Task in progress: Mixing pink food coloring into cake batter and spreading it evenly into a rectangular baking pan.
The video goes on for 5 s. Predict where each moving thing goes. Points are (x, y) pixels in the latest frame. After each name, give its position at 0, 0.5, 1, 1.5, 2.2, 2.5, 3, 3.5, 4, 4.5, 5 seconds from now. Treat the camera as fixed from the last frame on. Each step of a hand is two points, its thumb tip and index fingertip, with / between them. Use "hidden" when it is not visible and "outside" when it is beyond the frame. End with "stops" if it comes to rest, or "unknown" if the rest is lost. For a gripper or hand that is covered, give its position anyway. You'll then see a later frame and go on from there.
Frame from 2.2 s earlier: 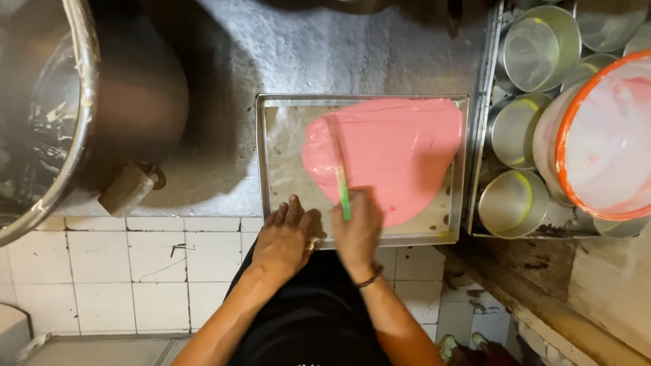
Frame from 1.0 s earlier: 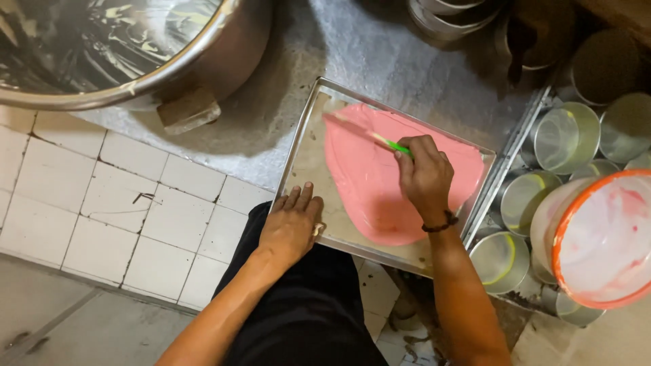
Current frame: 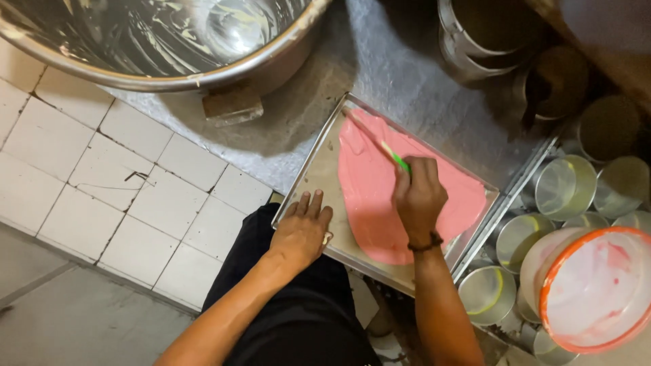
green-handled spatula: (388, 149) (389, 147) (386, 143) (402, 173) (378, 201) (363, 228) (398, 256) (448, 254) (388, 229) (348, 218) (392, 167)
left hand: (327, 238)/(327, 211) (327, 237)/(327, 210) (326, 235)/(326, 209) (323, 235)/(325, 210) (316, 237)/(328, 210) (312, 236)/(325, 208) (313, 236)/(326, 211) (293, 200)/(296, 172) (288, 187)/(294, 163) (285, 178)/(294, 160) (283, 182)/(293, 167)
right hand: (403, 167)/(404, 167) (406, 167)/(407, 166) (401, 164)/(401, 161) (407, 194)/(410, 191) (392, 228)/(392, 222) (379, 258)/(378, 250) (381, 276)/(385, 276) (431, 275)/(436, 273) (382, 257)/(384, 250) (357, 244)/(359, 238) (406, 184)/(410, 178)

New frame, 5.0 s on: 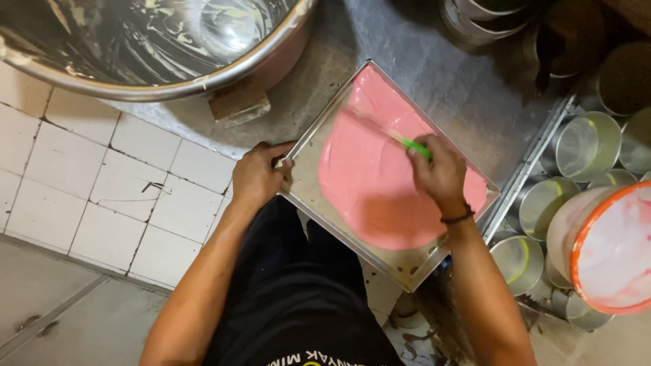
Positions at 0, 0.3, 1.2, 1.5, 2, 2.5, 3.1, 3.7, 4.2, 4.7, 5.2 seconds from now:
rectangular metal baking pan with pink batter: (386, 175) (384, 178) (383, 174) (387, 169) (403, 167) (412, 170) (399, 166) (383, 174) (387, 170) (387, 175) (379, 173)
green-handled spatula: (395, 136) (370, 160) (378, 176) (362, 193) (375, 191) (360, 231) (389, 209) (365, 164) (383, 170) (340, 200) (375, 182)
left hand: (289, 164)/(296, 148) (286, 164)/(293, 148) (286, 163)/(291, 147) (287, 165)/(290, 148) (298, 190)/(297, 170) (313, 204)/(309, 176) (295, 190)/(295, 170) (281, 194)/(277, 182) (311, 213)/(308, 212) (318, 214)/(314, 213) (317, 195)/(304, 191)
right hand: (410, 151)/(414, 144) (388, 178)/(389, 179) (384, 199)/(383, 198) (370, 217)/(371, 210) (385, 225)/(385, 216) (378, 265)/(380, 257) (391, 236)/(398, 233) (378, 182)/(383, 176) (393, 201)/(398, 195) (360, 223)/(366, 218) (384, 210)/(391, 207)

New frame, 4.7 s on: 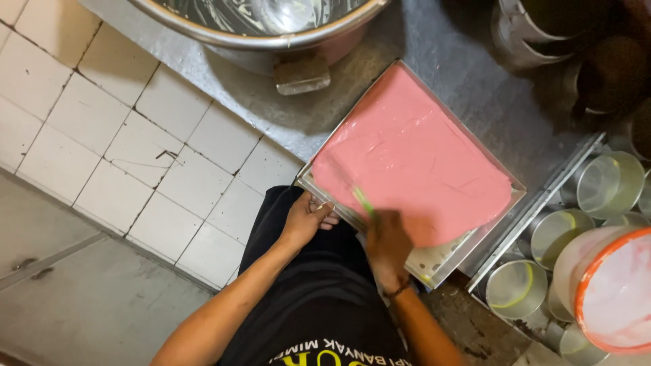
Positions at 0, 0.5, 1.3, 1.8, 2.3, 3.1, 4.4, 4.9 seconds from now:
rectangular metal baking pan with pink batter: (409, 176) (404, 173) (406, 178) (409, 178) (408, 174) (428, 143) (442, 140) (445, 139)
green-handled spatula: (356, 192) (394, 181) (381, 158) (373, 148) (386, 146) (407, 133) (414, 156) (421, 144)
left hand: (331, 203)/(326, 201) (336, 184)/(322, 178) (318, 190)/(318, 185) (346, 200)/(333, 188) (341, 192)/(332, 173) (337, 143)/(338, 133) (333, 186)/(338, 161) (319, 169)/(321, 153)
right hand: (373, 218)/(379, 215) (399, 209)/(406, 207) (400, 176)/(401, 177) (394, 171)/(396, 169) (407, 170)/(410, 167) (433, 145)/(439, 152) (431, 184)/(431, 179) (434, 170)/(434, 162)

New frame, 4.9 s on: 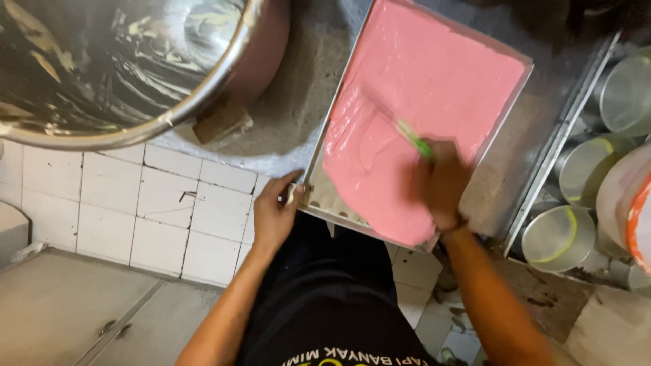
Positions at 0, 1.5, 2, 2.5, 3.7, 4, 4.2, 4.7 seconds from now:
rectangular metal baking pan with pink batter: (414, 122) (407, 132) (413, 133) (416, 135) (364, 132) (376, 139) (388, 149) (386, 179)
green-handled spatula: (403, 127) (373, 215) (383, 218) (381, 239) (369, 172) (356, 149) (388, 152) (391, 145)
left hand: (303, 186)/(301, 169) (294, 185)/(295, 173) (297, 188)/(295, 173) (296, 187)/(296, 173) (256, 151)/(252, 134) (290, 156)/(266, 130) (299, 138)/(288, 115) (324, 104)/(330, 80)
right hand: (425, 151)/(422, 142) (392, 239)/(386, 232) (403, 250)/(398, 242) (409, 261)/(404, 251) (398, 181)/(393, 171) (389, 157)/(384, 148) (421, 163)/(421, 155) (419, 159)/(419, 151)

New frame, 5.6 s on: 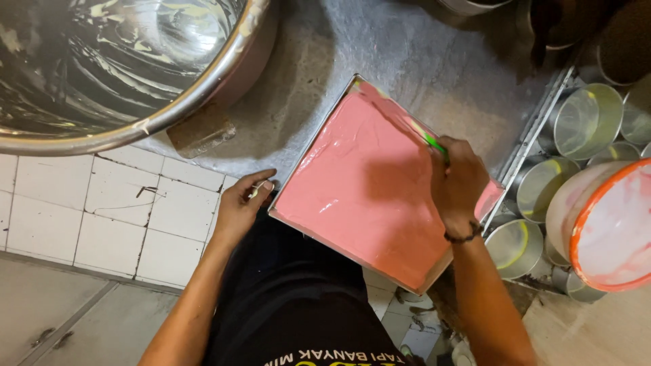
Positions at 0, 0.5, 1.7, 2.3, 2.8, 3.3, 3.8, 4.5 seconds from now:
rectangular metal baking pan with pink batter: (387, 185) (388, 185) (393, 178) (395, 176) (396, 177) (400, 182) (401, 177) (393, 180)
green-handled spatula: (415, 127) (413, 128) (360, 198) (375, 153) (406, 137) (411, 145) (351, 204) (339, 216)
left hand: (271, 186)/(273, 172) (270, 192)/(271, 178) (276, 195)/(276, 180) (277, 197)/(278, 181) (277, 197)/(279, 181) (279, 196)/(280, 182) (271, 196)/(274, 185) (252, 199)/(265, 193)
right hand: (427, 146)/(434, 143) (427, 150)/(433, 149) (377, 213)/(381, 206) (399, 168)/(401, 165) (425, 156)/(426, 164) (424, 174)/(427, 170) (372, 224)/(372, 224) (357, 236)/(358, 233)

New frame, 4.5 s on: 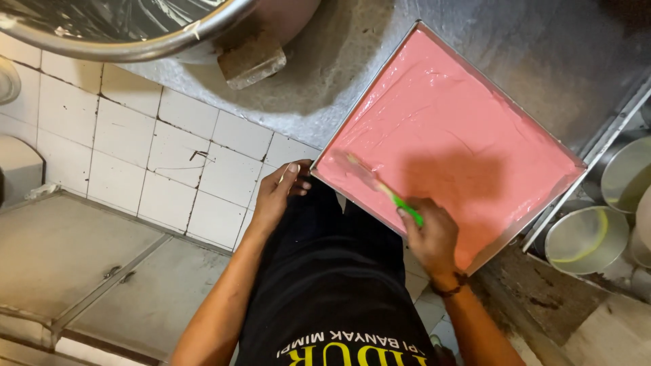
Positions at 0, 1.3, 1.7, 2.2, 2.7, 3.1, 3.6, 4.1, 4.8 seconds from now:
rectangular metal baking pan with pink batter: (445, 150) (455, 172) (470, 176) (474, 169) (458, 163) stops
green-handled spatula: (382, 187) (533, 231) (486, 236) (506, 231) (512, 216) (521, 210) (521, 219) (479, 229) (443, 238)
left hand: (295, 164)/(307, 161) (293, 155)/(302, 153) (424, 243)/(428, 239) (394, 228)/(395, 221) (393, 244)/(395, 236) (397, 253)/(400, 246) (488, 261)/(498, 247) (430, 267)/(442, 255) (407, 233)/(412, 230)
right hand: (400, 209)/(401, 206) (534, 257)/(526, 257) (481, 266)/(482, 259) (517, 261)/(516, 260) (527, 250)/(524, 245) (530, 245)/(530, 242) (503, 246)/(500, 242) (512, 208)/(510, 228) (480, 255)/(490, 261)

